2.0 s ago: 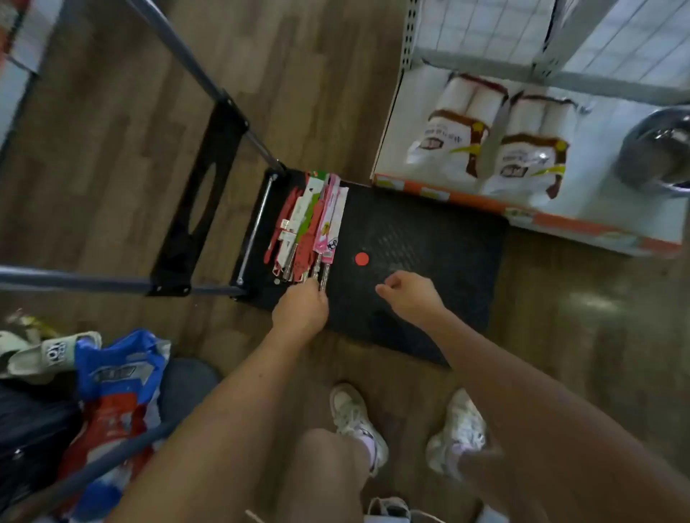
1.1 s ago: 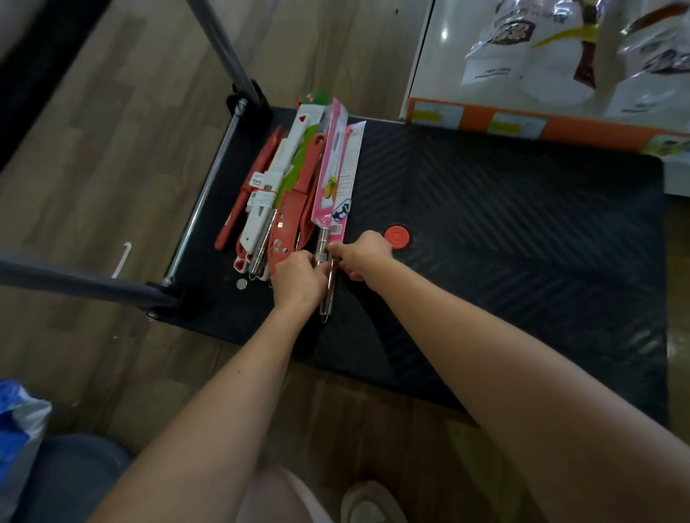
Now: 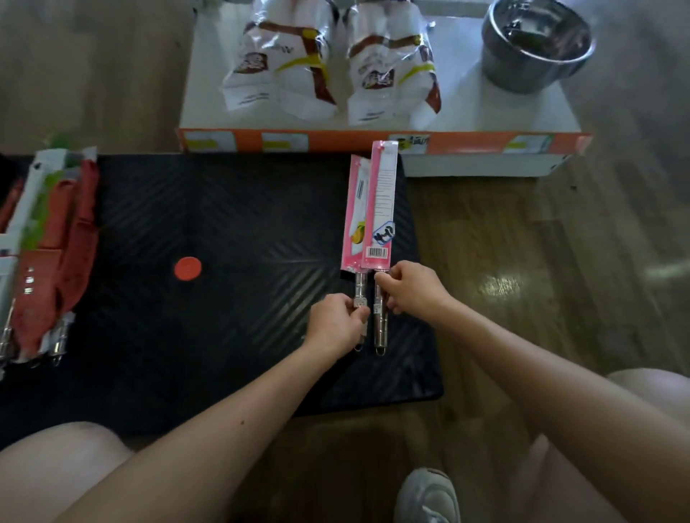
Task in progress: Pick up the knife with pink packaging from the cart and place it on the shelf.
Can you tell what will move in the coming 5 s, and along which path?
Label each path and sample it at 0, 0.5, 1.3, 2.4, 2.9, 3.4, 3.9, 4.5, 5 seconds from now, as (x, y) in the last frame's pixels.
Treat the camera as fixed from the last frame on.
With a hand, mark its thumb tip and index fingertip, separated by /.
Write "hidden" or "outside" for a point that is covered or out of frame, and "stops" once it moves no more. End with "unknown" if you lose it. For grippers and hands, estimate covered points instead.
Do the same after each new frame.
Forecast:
pink packaged knife: (357, 248) (366, 250) (369, 239) stops
pink packaged knife: (379, 243) (389, 257) stops
red sheathed knife: (45, 253) (45, 253) (45, 253) (59, 257) (75, 268) (173, 251) (240, 247) (297, 269) (294, 261)
red sheathed knife: (82, 237) (82, 237) (82, 237) (94, 245) (133, 251) (240, 242) (331, 231) (326, 261) (324, 258)
left hand: (365, 301)/(362, 307) (387, 302)/(366, 312) (212, 264)/(182, 240) (41, 237)/(84, 208) (22, 233)/(55, 228) (140, 253)/(146, 236) (233, 278)/(227, 273) (317, 291)/(305, 293) (307, 285)/(287, 264)
right hand: (374, 271)/(382, 287) (384, 282)/(401, 300) (264, 252)/(270, 215) (92, 221)/(60, 193) (150, 231)/(137, 225) (243, 248)/(252, 241) (321, 243)/(323, 255) (317, 275)/(321, 283) (310, 284)/(310, 240)

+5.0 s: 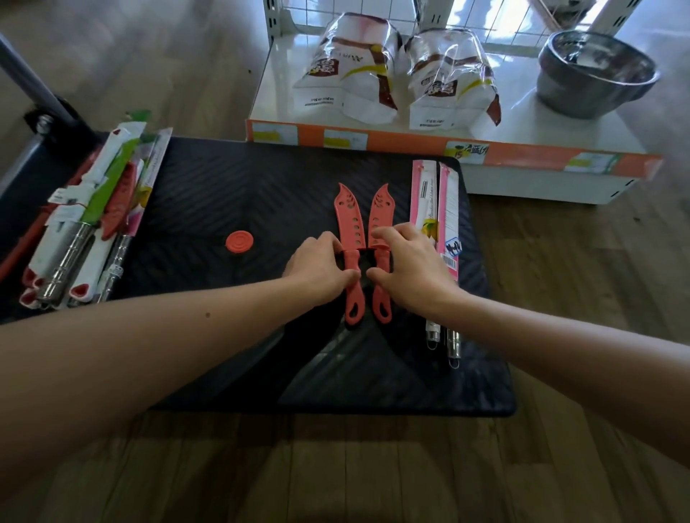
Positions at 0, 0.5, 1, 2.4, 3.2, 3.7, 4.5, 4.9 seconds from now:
green packaged knife: (94, 209) (94, 209) (94, 209) (96, 205) (120, 202) (225, 198) (231, 225) (220, 227)
white sheathed knife: (99, 248) (99, 248) (99, 248) (98, 243) (163, 229) (256, 226) (280, 237) (290, 240)
left hand: (362, 268)/(342, 247) (227, 280)/(227, 237) (86, 249)/(61, 215) (66, 263)/(53, 254) (112, 254)/(110, 273) (215, 251)/(212, 264) (224, 278)/(214, 289) (222, 284)/(201, 293)
right hand: (368, 263)/(371, 220) (284, 258)/(274, 217) (148, 254)/(141, 219) (84, 235)/(105, 254) (146, 266)/(165, 273) (239, 263)/(253, 272) (267, 270)/(280, 277) (274, 277)/(291, 281)

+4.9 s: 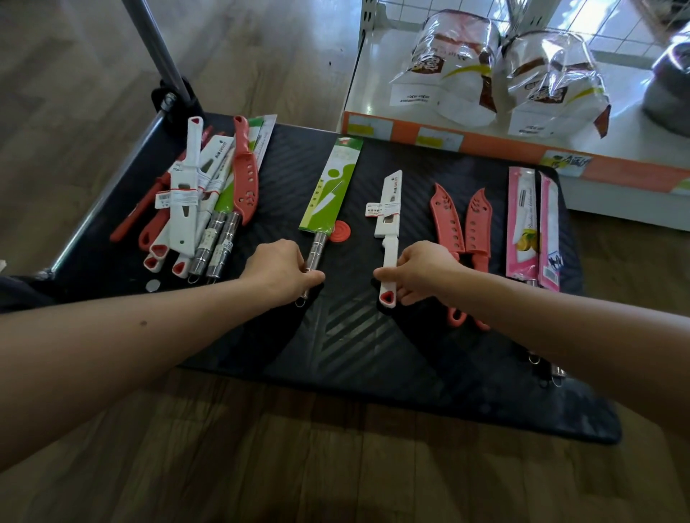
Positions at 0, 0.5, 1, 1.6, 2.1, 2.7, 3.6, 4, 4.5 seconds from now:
pink packaged knife: (236, 211) (236, 211) (236, 211) (236, 211) (235, 212) (241, 208) (271, 182) (309, 182) (365, 190)
green packaged knife: (226, 198) (226, 198) (226, 198) (226, 198) (225, 200) (227, 198) (265, 164) (278, 158) (323, 187)
left hand: (325, 271)/(305, 277) (341, 279)/(321, 240) (276, 259)/(259, 233) (204, 244)/(191, 232) (218, 256)/(194, 244) (219, 246)/(208, 249) (249, 228)/(257, 232) (270, 218)/(276, 228) (310, 240)/(312, 248)
right hand: (372, 270)/(390, 277) (362, 271)/(371, 234) (303, 256)/(310, 235) (218, 237)/(244, 248) (214, 244)/(242, 257) (231, 241)/(248, 261) (272, 226)/(287, 247) (309, 227)/(323, 250) (358, 230)/(372, 253)

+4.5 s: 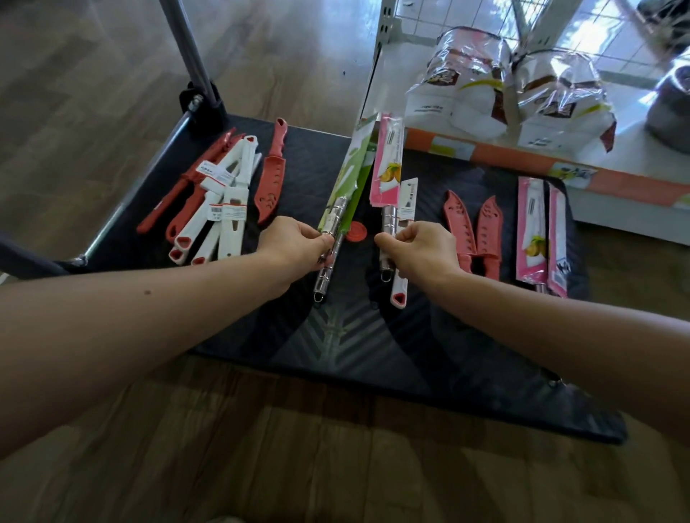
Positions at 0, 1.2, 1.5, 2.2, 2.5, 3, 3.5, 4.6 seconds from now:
pink packaged knife: (386, 192) (386, 199) (384, 203) (469, 216) (538, 234) (571, 263) (543, 235) (543, 235)
green packaged knife: (344, 189) (317, 203) stops
left hand: (331, 238)/(333, 246) (317, 262)/(309, 235) (322, 254)/(309, 233) (434, 243)/(422, 213) (488, 262)/(478, 229) (508, 274)/(500, 240) (481, 269)/(472, 236) (214, 234)/(197, 209)
right hand: (379, 230)/(390, 253) (378, 238)/(387, 260) (377, 244)/(388, 264) (456, 257)/(470, 275) (520, 277)/(531, 291) (550, 298)/(571, 311) (517, 283)/(525, 273) (255, 243)/(267, 232)

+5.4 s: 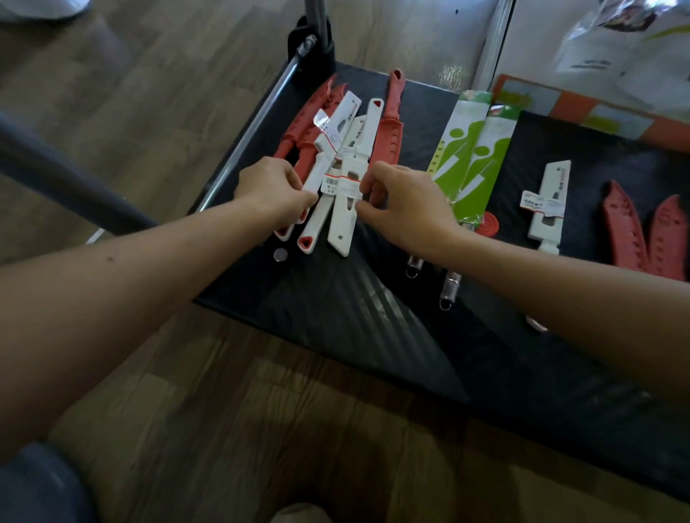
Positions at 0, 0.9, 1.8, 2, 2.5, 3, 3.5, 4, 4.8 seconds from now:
white sheathed knife: (323, 154) (354, 120) (355, 108) (361, 106) (456, 109) (531, 133) (557, 220) (550, 246) (550, 246)
white sheathed knife: (351, 173) (355, 175) (386, 201) (415, 181) (497, 173) (581, 202) (613, 237) (587, 243) (578, 215)
left hand: (317, 191)/(308, 193) (336, 143)/(339, 150) (336, 142)/(341, 150) (345, 143)/(353, 154) (437, 156)/(450, 163) (510, 185)/(519, 198) (542, 255)/(553, 266) (544, 260)/(540, 256) (491, 242)/(488, 228)
right hand: (353, 200)/(359, 191) (381, 165)/(352, 133) (420, 177)/(405, 170) (461, 185)/(459, 174) (492, 188)/(496, 201) (561, 227)/(559, 225) (605, 269)/(605, 273) (582, 279)/(568, 280) (531, 243)/(528, 247)

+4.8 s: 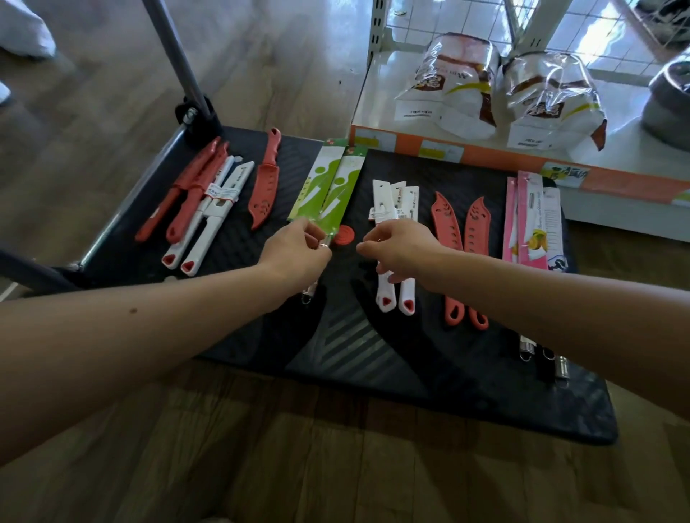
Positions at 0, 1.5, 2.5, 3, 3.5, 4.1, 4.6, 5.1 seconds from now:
white sheathed knife: (199, 211) (209, 209) (276, 184) (367, 211) (386, 230) (385, 220) stops
white sheathed knife: (217, 213) (222, 212) (307, 198) (389, 211) (408, 234) (409, 229) stops
left hand: (329, 244)/(326, 234) (186, 254)/(173, 258) (277, 234)/(273, 239) (372, 244)/(364, 253) (392, 268)/(380, 272) (381, 263)/(365, 238) (292, 258)/(280, 237) (189, 233)/(168, 214)
right hand: (358, 241)/(359, 245) (194, 242)/(208, 253) (293, 225)/(308, 238) (384, 239)/(393, 252) (405, 263)/(415, 275) (386, 247)/(397, 241) (323, 250)/(329, 241) (210, 230)/(215, 237)

